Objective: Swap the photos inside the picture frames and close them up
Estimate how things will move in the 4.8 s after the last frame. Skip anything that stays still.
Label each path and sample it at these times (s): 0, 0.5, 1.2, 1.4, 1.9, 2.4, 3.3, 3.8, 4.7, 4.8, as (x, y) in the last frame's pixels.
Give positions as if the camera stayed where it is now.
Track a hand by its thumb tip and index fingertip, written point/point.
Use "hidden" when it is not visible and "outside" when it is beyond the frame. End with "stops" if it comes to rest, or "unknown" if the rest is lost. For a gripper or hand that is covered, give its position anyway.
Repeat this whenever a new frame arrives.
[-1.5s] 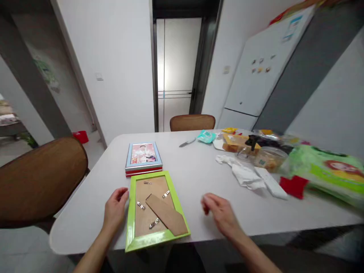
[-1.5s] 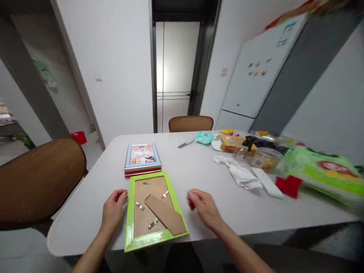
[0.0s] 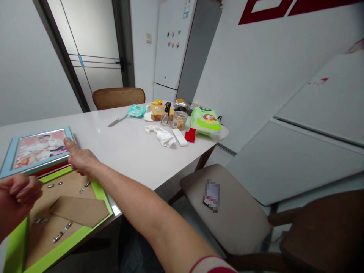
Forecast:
green picture frame: (61, 212) (61, 212) (56, 219) (56, 219) (45, 225) (40, 227) (40, 225) (36, 229) (17, 239) (17, 239)
brown backing board with stand: (63, 210) (63, 210) (56, 218) (56, 218) (44, 225) (39, 227) (37, 223) (30, 228) outside outside

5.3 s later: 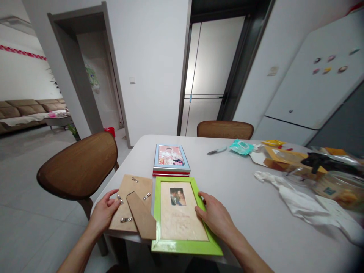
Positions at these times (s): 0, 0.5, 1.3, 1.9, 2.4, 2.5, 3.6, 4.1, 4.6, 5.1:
green picture frame: (181, 212) (187, 214) (191, 212) (195, 214) (196, 214) (196, 214) (196, 215) (195, 215) (191, 213) (191, 213)
photo of girl in dress with beige paper insert: (181, 210) (187, 212) (188, 201) (160, 206) (163, 211) (163, 211) (163, 210) (162, 209) (168, 193) (191, 201)
left hand: (123, 199)/(120, 191) (141, 209)/(141, 194) (213, 217)/(200, 187) (147, 199)/(142, 177) (145, 217)/(147, 203) (145, 218)/(147, 204) (153, 243)/(165, 228) (153, 237)/(167, 221) (150, 211)/(149, 200) (185, 221)/(178, 206)
right hand: (200, 206)/(199, 193) (206, 204)/(205, 187) (207, 197)/(204, 182) (211, 201)/(210, 191) (214, 203)/(213, 195) (213, 203)/(213, 195) (217, 205)/(214, 202) (216, 206)/(212, 204) (195, 216)/(189, 212) (208, 201)/(210, 200)

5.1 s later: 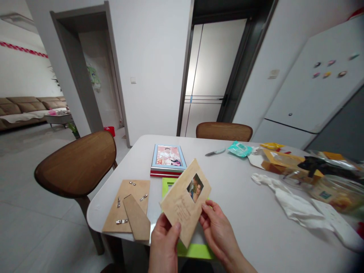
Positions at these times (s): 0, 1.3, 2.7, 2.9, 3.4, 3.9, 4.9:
green picture frame: (187, 214) (187, 214) (187, 214) (187, 214) (187, 214) (176, 229) (176, 232)
brown backing board with stand: (130, 206) (130, 206) (122, 210) (135, 199) (185, 215) (173, 255) (176, 265)
photo of girl in dress with beige paper insert: (186, 201) (185, 208) (186, 212) (186, 212) hidden hidden hidden
left hand: (180, 221)/(174, 206) (180, 253)/(184, 233) (119, 235)/(122, 207) (134, 224)/(134, 194) (182, 237)/(180, 212) (174, 263)/(171, 234) outside/(165, 255)
right hand: (203, 202)/(206, 200) (193, 204)/(192, 191) (136, 232)/(132, 216) (151, 222)/(147, 207) (208, 236)/(199, 218) (200, 256)/(191, 236) (183, 271)/(174, 252)

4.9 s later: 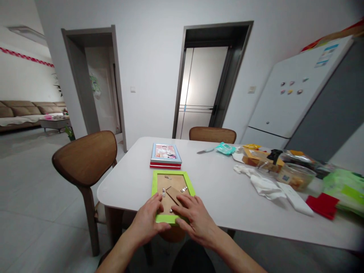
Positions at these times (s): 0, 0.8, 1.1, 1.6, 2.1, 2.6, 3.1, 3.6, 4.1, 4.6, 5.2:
right hand: (178, 218)/(171, 210) (185, 206)/(179, 196) (188, 192)/(184, 190) (188, 193)/(186, 198) (166, 195)/(163, 196) (163, 198)/(161, 198) (163, 199)/(156, 196) (168, 177)/(169, 179) (171, 178)/(168, 179) (166, 178)/(168, 180) (168, 176)/(169, 177)

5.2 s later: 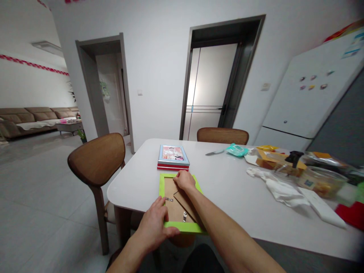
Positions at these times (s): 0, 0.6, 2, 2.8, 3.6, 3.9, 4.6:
green picture frame: (182, 202) (181, 203) (230, 182) (228, 184) stops
light blue picture frame: (173, 154) (173, 154) (173, 154) (173, 152) (184, 174) (183, 196) (180, 202)
left hand: (176, 235)/(170, 223) (190, 245)/(190, 217) (217, 195)/(216, 188) (166, 167)/(164, 158) (176, 173)/(172, 164) (167, 188)/(162, 174) (159, 197)/(157, 183)
right hand: (176, 178)/(177, 179) (193, 181)/(191, 182) (248, 186)/(242, 183) (187, 159)/(186, 159) (193, 197)/(189, 176) (173, 227)/(160, 199) (160, 232)/(153, 216)

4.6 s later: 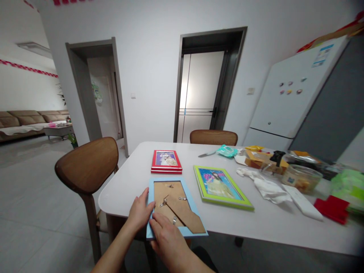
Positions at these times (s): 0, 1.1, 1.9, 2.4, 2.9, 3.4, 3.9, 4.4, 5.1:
right hand: (154, 239)/(147, 222) (170, 200)/(167, 201) (166, 199)/(165, 200) (175, 221)/(168, 218) (172, 209)/(169, 205) (172, 186)/(170, 190) (169, 189)/(165, 191) (168, 190)/(164, 189) (176, 212)/(174, 202)

